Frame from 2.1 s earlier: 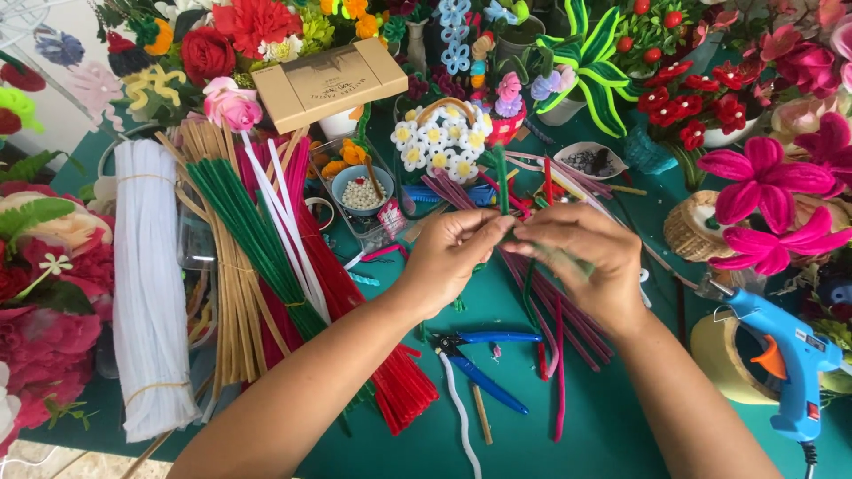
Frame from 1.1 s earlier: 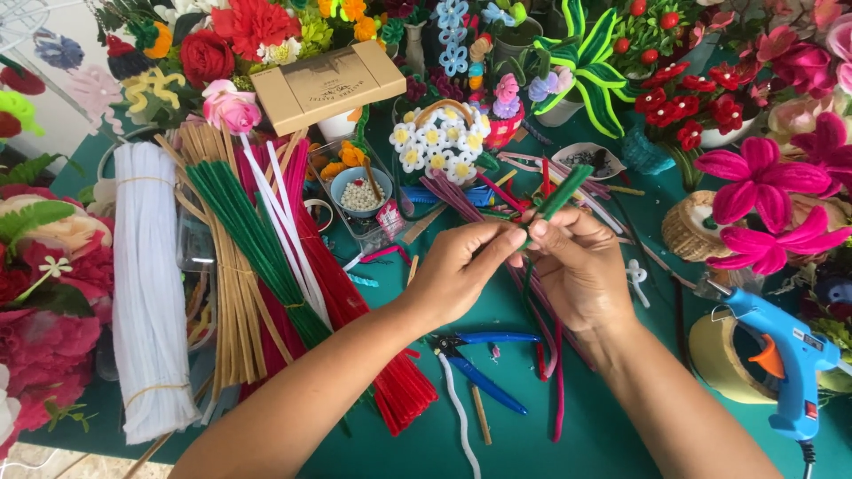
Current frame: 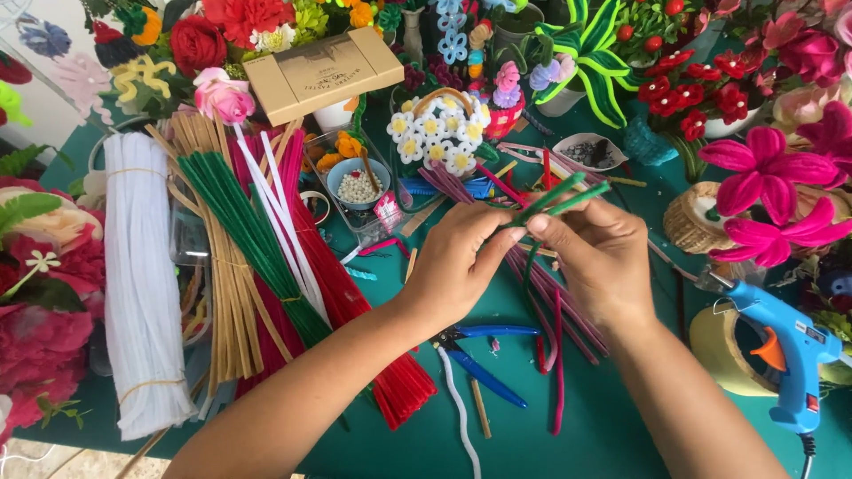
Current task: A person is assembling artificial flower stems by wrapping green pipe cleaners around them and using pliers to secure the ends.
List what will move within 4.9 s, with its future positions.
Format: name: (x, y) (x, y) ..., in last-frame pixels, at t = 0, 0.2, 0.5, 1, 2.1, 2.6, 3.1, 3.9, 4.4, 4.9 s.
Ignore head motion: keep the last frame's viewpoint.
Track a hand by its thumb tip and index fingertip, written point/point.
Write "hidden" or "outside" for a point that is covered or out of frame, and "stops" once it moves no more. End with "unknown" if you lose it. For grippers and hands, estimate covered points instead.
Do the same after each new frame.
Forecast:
green pipe cleaner leaf: (535, 214) (543, 215) (541, 215) (539, 216) (532, 217) (523, 229) (526, 241) (527, 238) (530, 247) (529, 228)
left hand: (520, 230)/(522, 221) (523, 235)/(525, 222) (523, 232)/(531, 226) (516, 226)/(533, 229) (513, 234)/(516, 236) (504, 223)/(512, 256) (508, 241)/(505, 269) (509, 241)/(514, 274) (513, 253)/(517, 282) (513, 239)/(513, 235)
right hand: (520, 222)/(533, 201) (523, 220)/(533, 209) (539, 206)/(542, 205) (537, 209)/(542, 206) (536, 205)/(542, 205) (526, 232)/(514, 213) (530, 240)/(516, 233) (550, 232)/(537, 229) (533, 236)/(527, 228) (533, 227)/(535, 230)

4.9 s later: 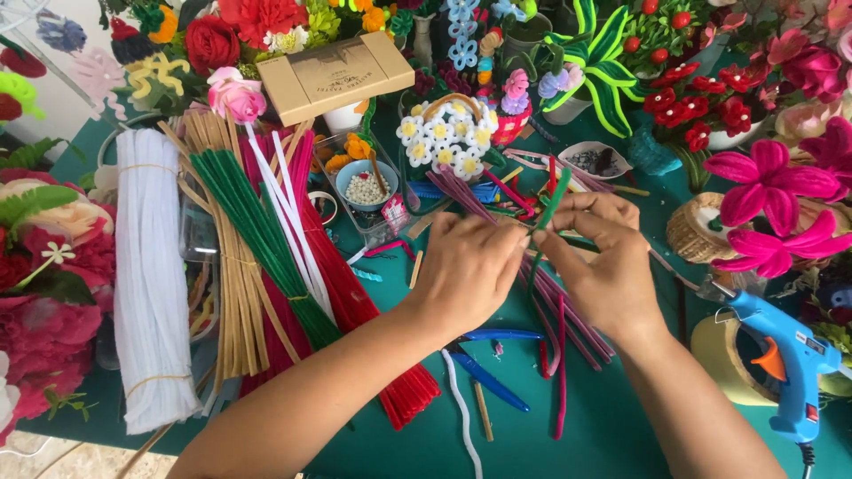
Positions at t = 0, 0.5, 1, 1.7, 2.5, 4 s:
green pipe cleaner leaf: (535, 233) (521, 240) (524, 249) (521, 217) (518, 227) (520, 237)
left hand: (520, 243)/(519, 239) (523, 232)/(522, 225) (522, 253)/(527, 234) (521, 220)/(515, 203) (514, 221)/(518, 206) (512, 237)/(524, 218)
right hand: (539, 232)/(542, 235) (530, 241)/(530, 245) (541, 246)/(537, 239) (500, 242)/(522, 221) (515, 239)/(515, 233) (503, 256)/(503, 250)

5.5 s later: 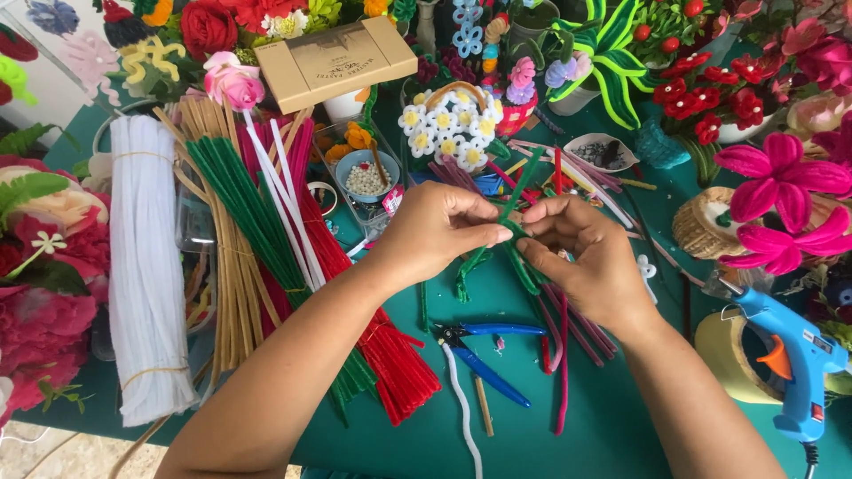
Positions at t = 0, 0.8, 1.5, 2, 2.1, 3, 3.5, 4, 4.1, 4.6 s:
green pipe cleaner leaf: (511, 233) (526, 221) (520, 230) (525, 248) (525, 247) (528, 218) (518, 236) (516, 224) (516, 228) (512, 240)
left hand: (504, 233)/(506, 216) (509, 223)/(521, 215) (521, 237)/(530, 222) (522, 252)/(530, 233) (526, 251)/(532, 233) (515, 213)/(528, 200) (514, 208)/(525, 197) (511, 205)/(515, 190) (517, 213)/(516, 197) (517, 229)/(514, 206)
right hand: (518, 250)/(523, 213) (516, 229)/(512, 228) (524, 235)/(520, 234) (529, 254)/(525, 243) (529, 252)/(526, 242) (515, 230)/(552, 217) (522, 226)/(523, 222) (530, 220)/(535, 217) (526, 221)/(533, 217) (520, 228)/(525, 219)

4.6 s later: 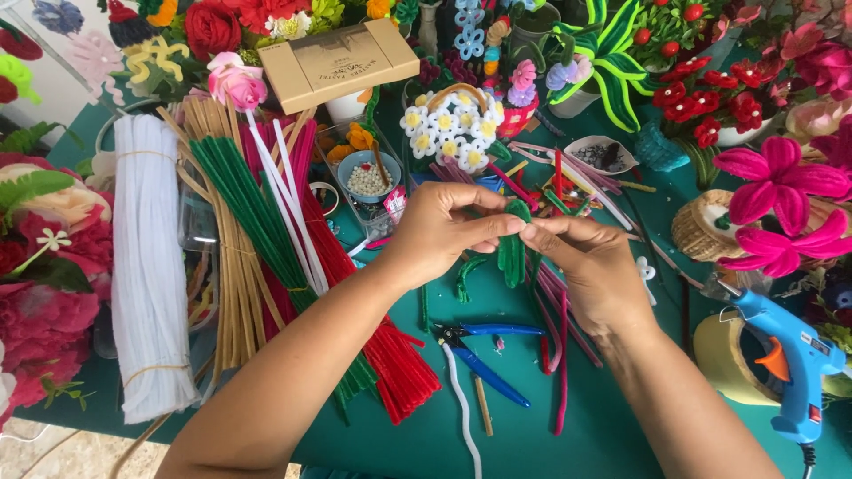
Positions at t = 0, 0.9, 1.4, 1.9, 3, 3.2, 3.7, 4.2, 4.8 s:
green pipe cleaner leaf: (513, 241) (514, 209) (531, 239) (527, 227) (524, 243) (530, 231) (534, 214) (532, 218) (530, 209)
left hand: (518, 230)/(514, 207) (508, 204)/(505, 196) (520, 253)/(525, 269) (526, 250)/(532, 255) (519, 254)/(517, 276) (525, 241)/(516, 268) (522, 227)/(520, 258) (527, 219)/(515, 255) (516, 218)/(511, 251)
right hand: (520, 229)/(525, 221) (530, 222)/(537, 195) (530, 247)/(537, 194) (533, 233)/(545, 195) (520, 236)/(520, 226) (533, 219)/(530, 207) (554, 210)/(553, 207) (539, 216)/(549, 206) (541, 216)/(550, 209)

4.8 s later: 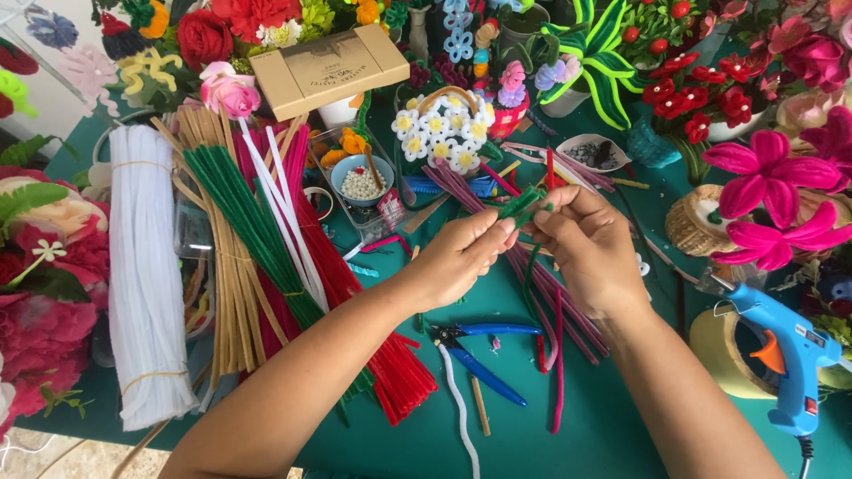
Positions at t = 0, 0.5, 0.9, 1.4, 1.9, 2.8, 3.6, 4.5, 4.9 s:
green pipe cleaner leaf: (520, 209) (508, 212) (506, 234) (513, 243) (546, 294) (521, 226) (519, 226) (515, 198) (504, 204)
left hand: (506, 218)/(503, 251) (498, 224)/(500, 250) (498, 242)/(501, 265) (499, 253)/(497, 278) (515, 292)/(515, 317) (510, 231)/(513, 263) (506, 229)/(509, 260) (486, 190)/(495, 183) (485, 192)/(493, 191)
right hand: (532, 216)/(540, 208) (519, 234)/(513, 228) (514, 242)/(504, 240) (516, 249)/(511, 241) (541, 276)/(534, 282) (533, 243)/(523, 235) (525, 230)/(527, 216) (534, 214)/(537, 209) (517, 227)/(521, 219)

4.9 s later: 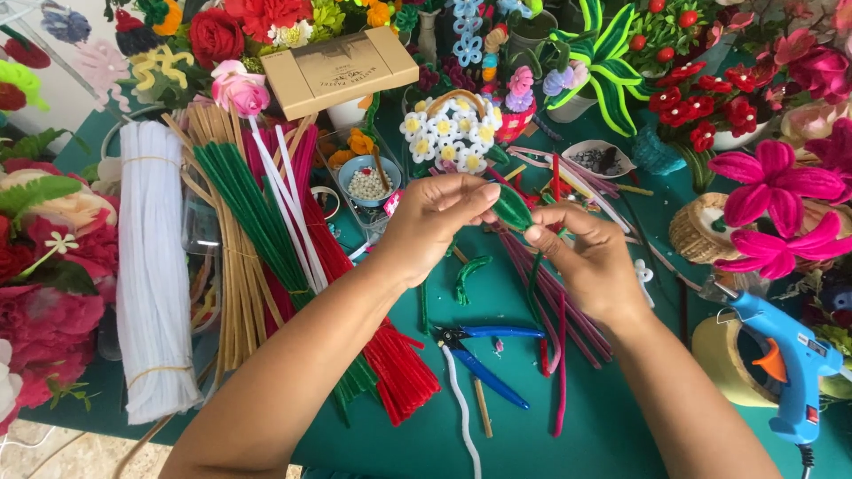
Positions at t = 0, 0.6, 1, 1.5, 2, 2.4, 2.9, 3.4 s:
green pipe cleaner leaf: (511, 208) (527, 229) (541, 230) (542, 244) (529, 224) (532, 232) (539, 225) (541, 240)
left hand: (494, 195)/(502, 195) (528, 243)/(526, 238) (528, 247)/(526, 229) (528, 260)/(529, 243) (518, 231)/(521, 226) (520, 240)/(520, 231) (517, 238)/(514, 225) (518, 254)/(518, 238)
right hand: (524, 231)/(528, 223) (531, 220)/(532, 212) (560, 215)/(552, 228) (567, 226)/(559, 235) (551, 217)/(539, 197) (557, 225)/(547, 216) (564, 214)/(549, 217) (568, 221)/(551, 228)

